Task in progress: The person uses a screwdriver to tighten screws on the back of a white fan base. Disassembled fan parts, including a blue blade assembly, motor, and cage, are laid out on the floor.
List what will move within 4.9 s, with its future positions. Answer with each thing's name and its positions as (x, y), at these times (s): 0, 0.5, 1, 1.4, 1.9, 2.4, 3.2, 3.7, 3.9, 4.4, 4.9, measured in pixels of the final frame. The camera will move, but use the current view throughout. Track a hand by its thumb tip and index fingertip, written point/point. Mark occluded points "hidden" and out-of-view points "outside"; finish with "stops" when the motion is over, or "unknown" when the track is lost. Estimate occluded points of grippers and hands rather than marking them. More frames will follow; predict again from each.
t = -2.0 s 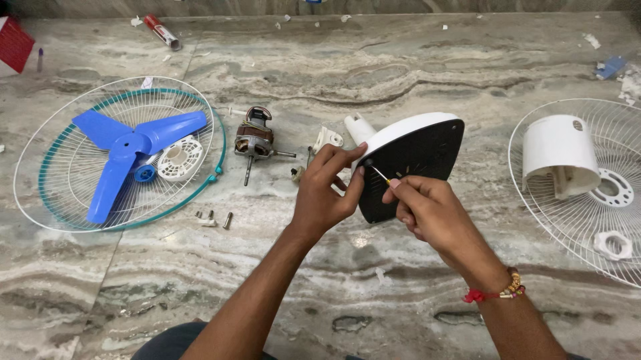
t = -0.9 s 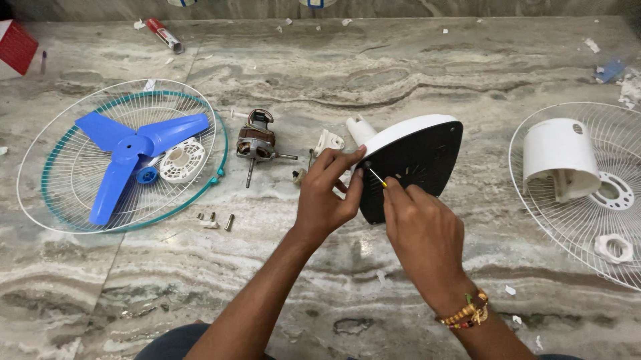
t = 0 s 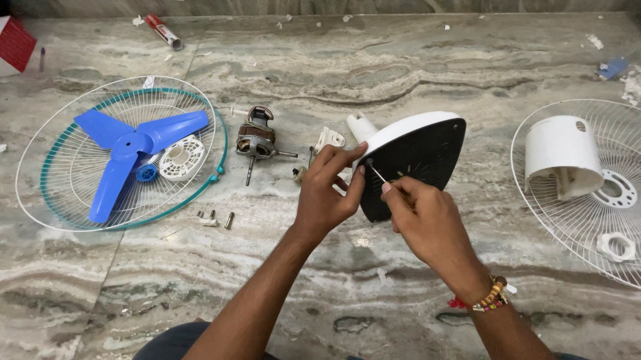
right hand: (385, 188)/(386, 203) (386, 188)/(390, 196) (386, 191)/(391, 200) (383, 188)/(385, 193) (385, 189)/(392, 182) (387, 186)/(391, 191) (386, 186)/(391, 193) (389, 186)/(381, 197) (388, 190)/(393, 183) (393, 186)/(395, 184) (393, 186)/(390, 192)

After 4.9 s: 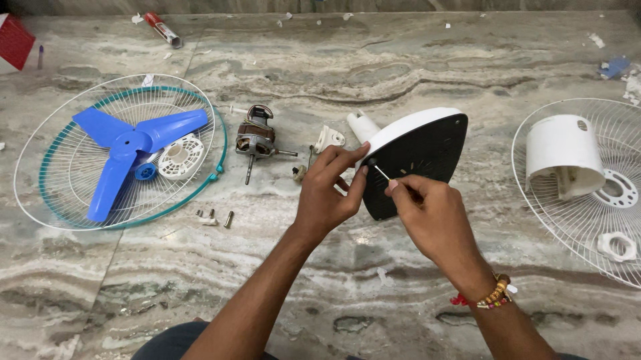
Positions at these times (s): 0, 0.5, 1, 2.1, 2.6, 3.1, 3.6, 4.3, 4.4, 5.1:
right hand: (394, 185)/(391, 191) (387, 197)/(394, 185) (399, 185)/(395, 194) (391, 189)/(383, 191) (393, 189)/(396, 186) (391, 186)/(385, 197) (384, 191)/(392, 179) (387, 186)/(387, 195) stops

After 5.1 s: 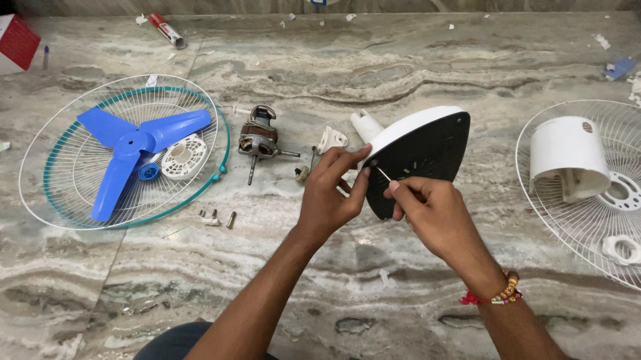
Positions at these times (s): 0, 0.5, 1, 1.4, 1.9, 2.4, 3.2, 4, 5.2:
right hand: (394, 187)/(389, 199) (390, 186)/(392, 184) (396, 191)/(400, 184) (395, 190)/(401, 187) (392, 187)/(392, 195) (398, 187)/(399, 179) (389, 187)/(386, 196) (391, 187)/(388, 202) (389, 186)/(381, 198)

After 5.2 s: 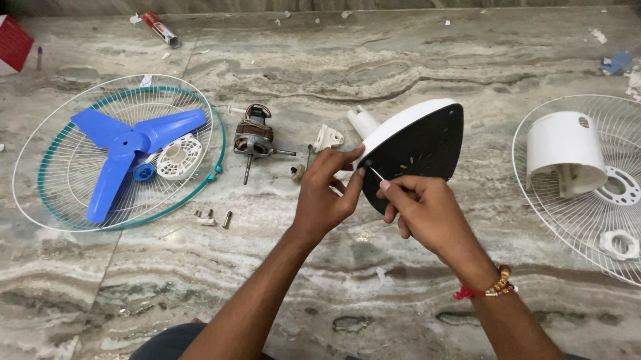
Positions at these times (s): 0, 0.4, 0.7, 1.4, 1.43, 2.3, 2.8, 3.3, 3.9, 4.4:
right hand: (384, 184)/(378, 197) (386, 183)/(381, 197) (385, 184)/(384, 192) (392, 185)/(393, 173) (391, 185)/(392, 173) (389, 180)/(388, 191) (385, 184)/(390, 174) (389, 183)/(388, 191) (386, 179)/(381, 201) (386, 185)/(393, 182)

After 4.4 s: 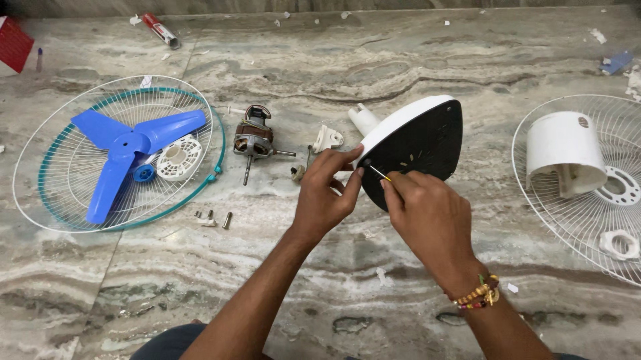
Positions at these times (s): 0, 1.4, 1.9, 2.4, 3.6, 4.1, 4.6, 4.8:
right hand: (387, 185)/(393, 182) (387, 181)/(384, 206) (386, 180)/(383, 205) (383, 188)/(388, 187) (386, 182)/(388, 209) (386, 182)/(386, 208) (386, 186)/(395, 180) (389, 185)/(395, 177)

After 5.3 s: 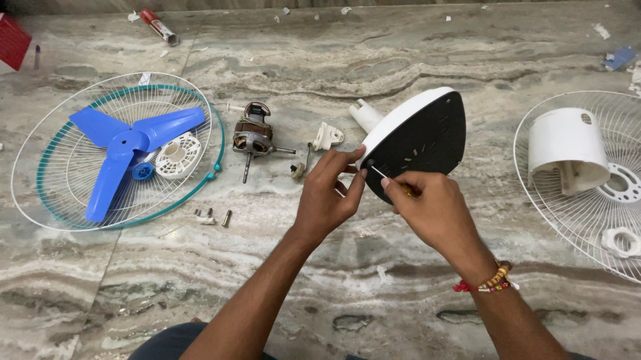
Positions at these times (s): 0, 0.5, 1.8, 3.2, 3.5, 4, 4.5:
white fan base with black underside: (412, 139) (413, 139) (413, 140) (413, 164) (418, 176) (422, 192) (408, 199)
yellow-handled screwdriver: (397, 185) (396, 184) (392, 184) (432, 217) (436, 232) (441, 245) (431, 252)
left hand: (363, 174)/(365, 148) (364, 174)/(367, 148) (362, 174)/(364, 149) (362, 183)/(366, 157) (367, 190)/(373, 162) (377, 203)/(373, 171) (376, 193)/(360, 186)
right hand: (386, 184)/(390, 190) (392, 185)/(392, 196) (390, 187)/(393, 179) (431, 223)/(426, 198) (430, 241)/(432, 216) (429, 253)/(437, 234) (419, 256)/(424, 238)

